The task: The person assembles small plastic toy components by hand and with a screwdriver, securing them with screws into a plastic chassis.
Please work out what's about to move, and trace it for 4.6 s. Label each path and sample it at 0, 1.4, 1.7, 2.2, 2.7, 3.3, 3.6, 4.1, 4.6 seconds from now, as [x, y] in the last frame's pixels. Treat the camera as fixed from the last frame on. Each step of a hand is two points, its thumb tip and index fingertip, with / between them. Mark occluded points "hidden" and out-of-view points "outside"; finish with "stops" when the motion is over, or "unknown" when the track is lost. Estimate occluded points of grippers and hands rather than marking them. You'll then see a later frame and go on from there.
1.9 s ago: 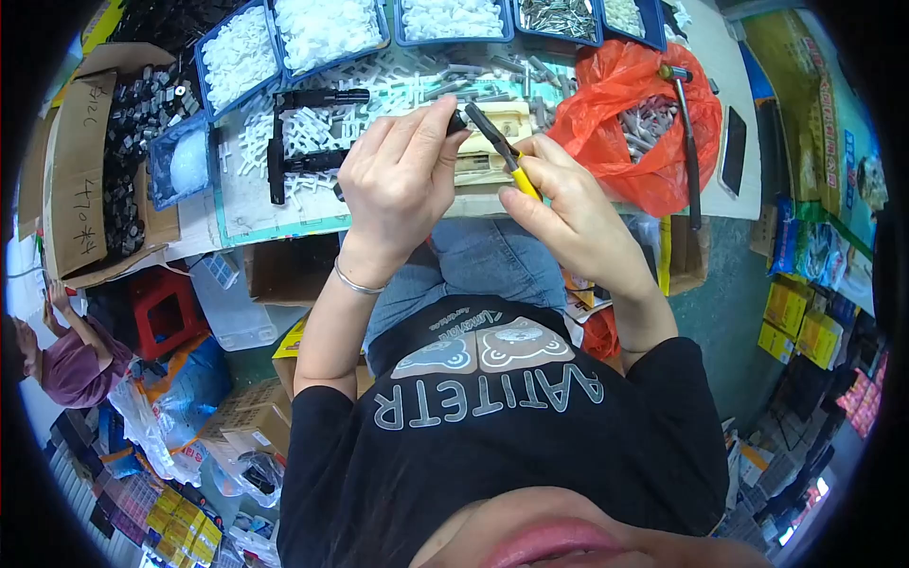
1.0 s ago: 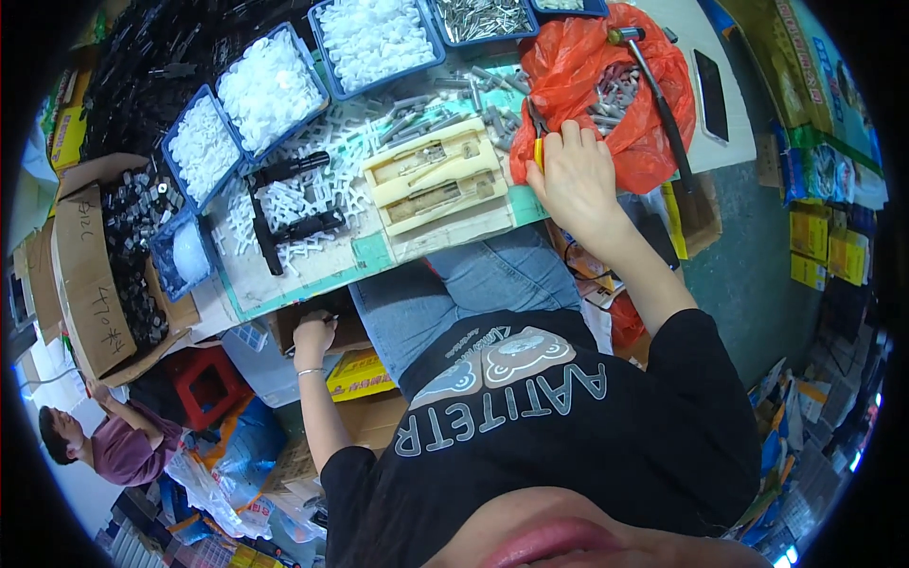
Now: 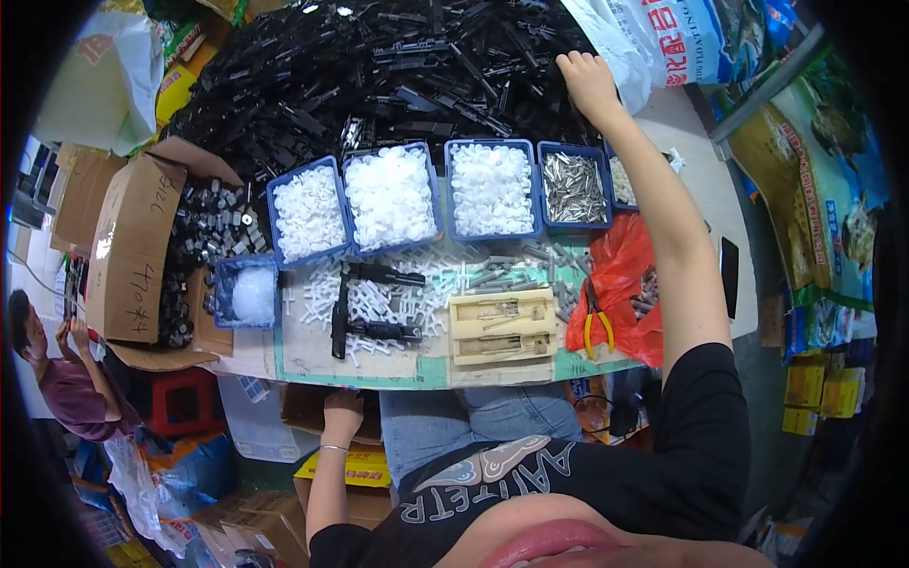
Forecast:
black plastic chassis half: hidden [514, 309] [518, 321] [520, 328] [524, 327] [521, 328] [523, 332] [520, 333] [509, 334]
handful of small motors: hidden hidden hidden hidden hidden hidden [227, 309] [283, 361] [334, 332]
left hand: [362, 402]/[354, 394] [205, 237]/[189, 231] [197, 198]/[172, 196] [209, 227]/[192, 213] [213, 249]/[202, 235] [227, 292]/[211, 283] [237, 311]/[217, 299] [289, 353]/[277, 347] [345, 323]/[333, 317]
right hand: [569, 74]/[565, 66] [546, 342]/[524, 332] [553, 361]/[526, 347] [547, 352]/[526, 345] [549, 347]/[528, 338] [551, 346]/[526, 338] [554, 347]/[528, 337] [544, 345]/[522, 337] [511, 361]/[492, 344]

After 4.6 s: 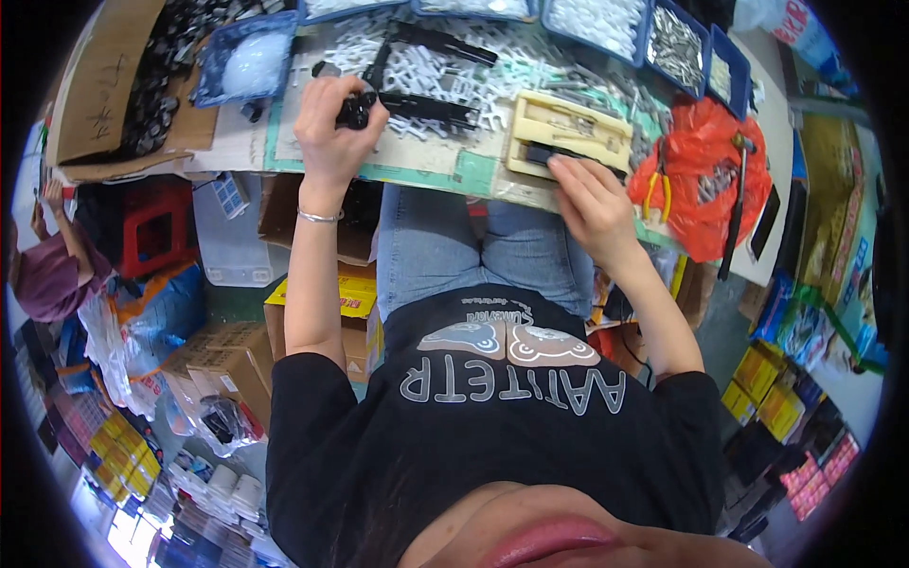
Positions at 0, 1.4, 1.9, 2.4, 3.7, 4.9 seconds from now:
handful of small motors: [355, 109] [354, 60] stops
left hand: [373, 99]/[362, 85] [389, 140]/[373, 122] [542, 164]/[548, 153] [526, 172]/[534, 161] outside [592, 53]/[604, 59]
right hand: [564, 192]/[554, 164] [566, 180]/[560, 160] [569, 181]/[573, 166] [564, 183]/[567, 168] [660, 42]/[667, 41] [633, 82]/[633, 88]

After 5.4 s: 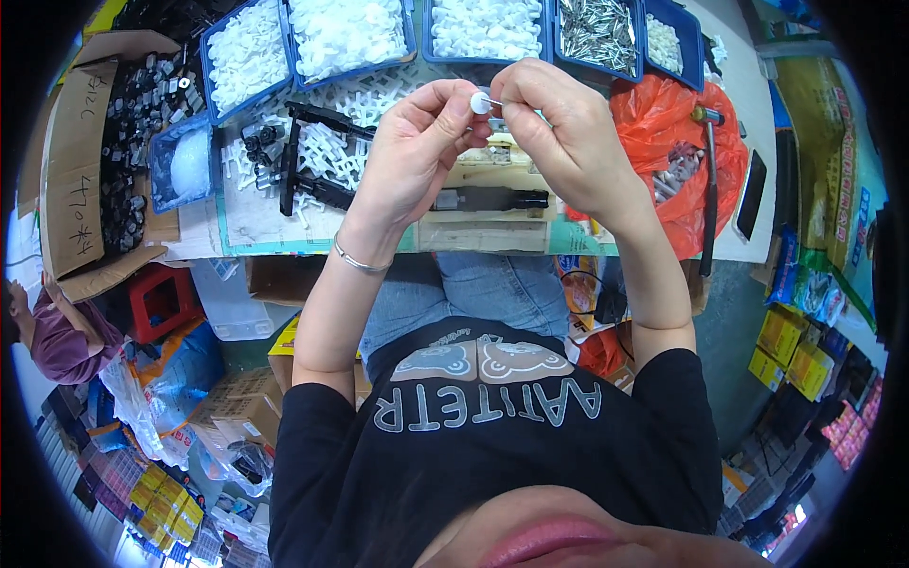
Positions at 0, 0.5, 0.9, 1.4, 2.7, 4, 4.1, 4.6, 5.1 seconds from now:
white plastic gear: [480, 102] [473, 112] [477, 129] [480, 232] hidden [469, 199] stops
white plastic gear: hidden hidden hidden hidden hidden [433, 59] [465, 81] [473, 122] [474, 147]
thin metal axle pin: hidden hidden hidden hidden hidden [517, 77] [487, 92] [481, 128] [482, 153]
left hand: [454, 96]/[480, 95] [446, 105]/[473, 103] [469, 133]/[461, 127] [473, 243]/[470, 233] [484, 227]/[472, 210] [417, 49]/[417, 50] [448, 74]/[454, 78] [455, 122]/[459, 118] [459, 151]/[461, 146]
right hand: [509, 112]/[512, 110] [505, 123]/[504, 119] [490, 143]/[499, 132] [495, 232]/[494, 219] [580, 81]/[586, 67] [540, 73]/[548, 65] [503, 103]/[522, 93] [487, 147]/[507, 147] [490, 171]/[505, 177]

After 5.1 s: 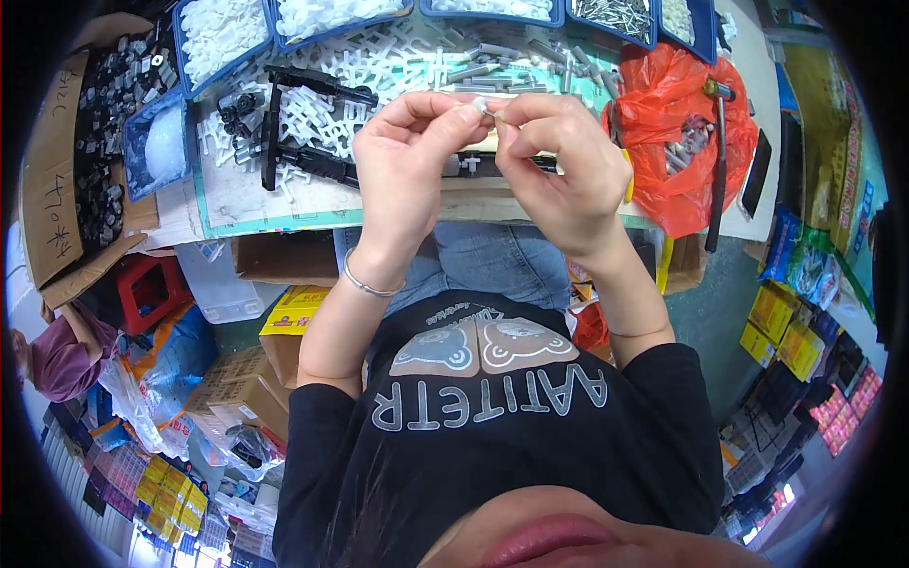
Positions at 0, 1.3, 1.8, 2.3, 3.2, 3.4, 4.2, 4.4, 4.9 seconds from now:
white plastic gear: hidden hidden hidden hidden hidden [247, 7] [290, 12] [362, 14] [492, 97]
thin metal axle pin: hidden hidden hidden hidden hidden hidden hidden outside [514, 98]
left hand: [464, 111]/[465, 105] [479, 202]/[477, 191] [482, 220]/[480, 183] [449, 174]/[445, 160] [252, 5]/[245, 5] [252, 6]/[243, 5] [278, 6]/[282, 1] [343, 24]/[351, 8] [458, 83]/[493, 85]
right hand: [499, 134]/[518, 140] [498, 179]/[499, 167] [505, 185]/[498, 170] [614, 5]/outside outside outside outside outside [520, 109]/[551, 102]

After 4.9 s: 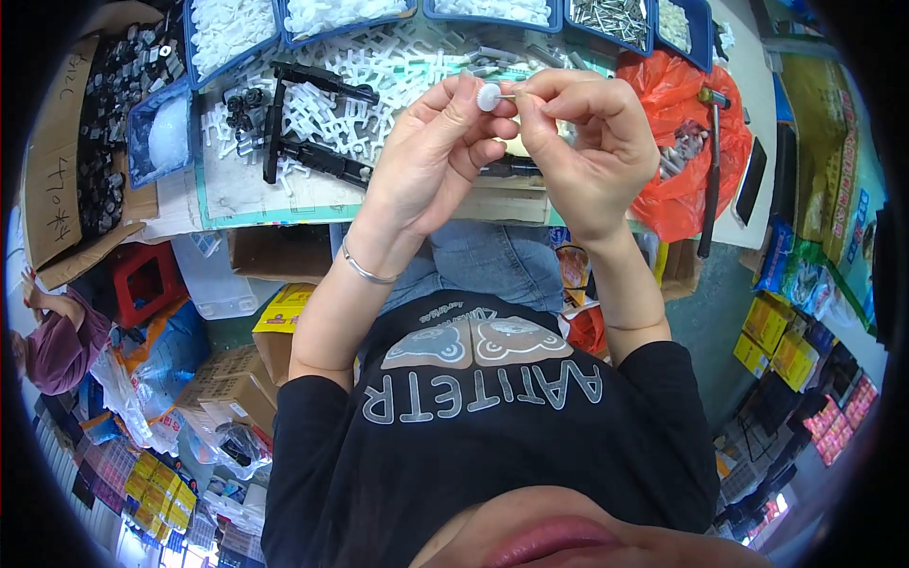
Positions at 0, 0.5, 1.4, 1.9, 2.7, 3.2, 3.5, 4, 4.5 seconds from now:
white plastic gear: [489, 97] [490, 115] [496, 202] [493, 162] stops
thin metal axle pin: [508, 97] [500, 118] hidden hidden hidden hidden hidden hidden hidden
left hand: [456, 82]/[489, 85] [457, 102]/[490, 113] [496, 183]/[503, 193] [468, 195]/[475, 175] [478, 208]/[490, 181] [467, 199]/[487, 174] [478, 204]/[498, 178] [451, 214]/[458, 174] [400, 149]/[407, 132]
right hand: [515, 107]/[544, 101] [498, 137]/[518, 139] [516, 211]/[514, 200] [512, 173]/[515, 166] [512, 173]/[510, 159] [511, 171]/[513, 162] [514, 169]/[511, 158] [564, 129]/[565, 110] [590, 72]/[585, 53]

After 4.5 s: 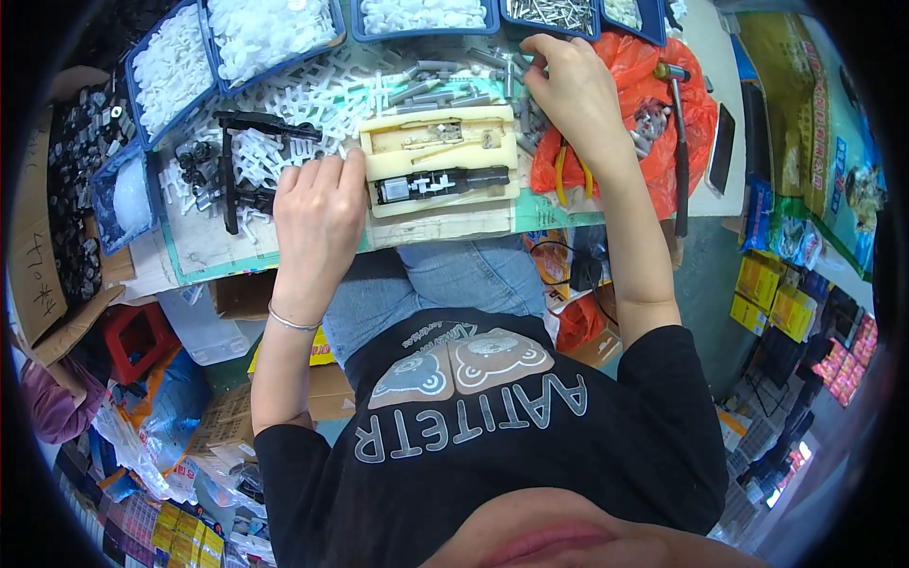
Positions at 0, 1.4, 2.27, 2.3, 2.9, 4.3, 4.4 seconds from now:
gray plastic cylinder: [527, 60] [443, 108] [437, 86] [428, 90] [368, 141] [430, 172] [431, 170]
white plastic plunger: hidden [117, 215] [164, 181] [166, 183] [316, 156] hidden hidden
left hand: [354, 179]/[357, 161] [110, 225]/[108, 213] [144, 202]/[144, 189] [151, 200]/[152, 184] [283, 162]/[290, 133] [412, 185]/[397, 178] [417, 186]/[402, 179]
right hand: [538, 67]/[530, 48] [442, 108]/[444, 102] [449, 112]/[442, 69] [439, 115]/[432, 69] [389, 176]/[374, 121] [444, 184]/[432, 152] [443, 180]/[430, 144]

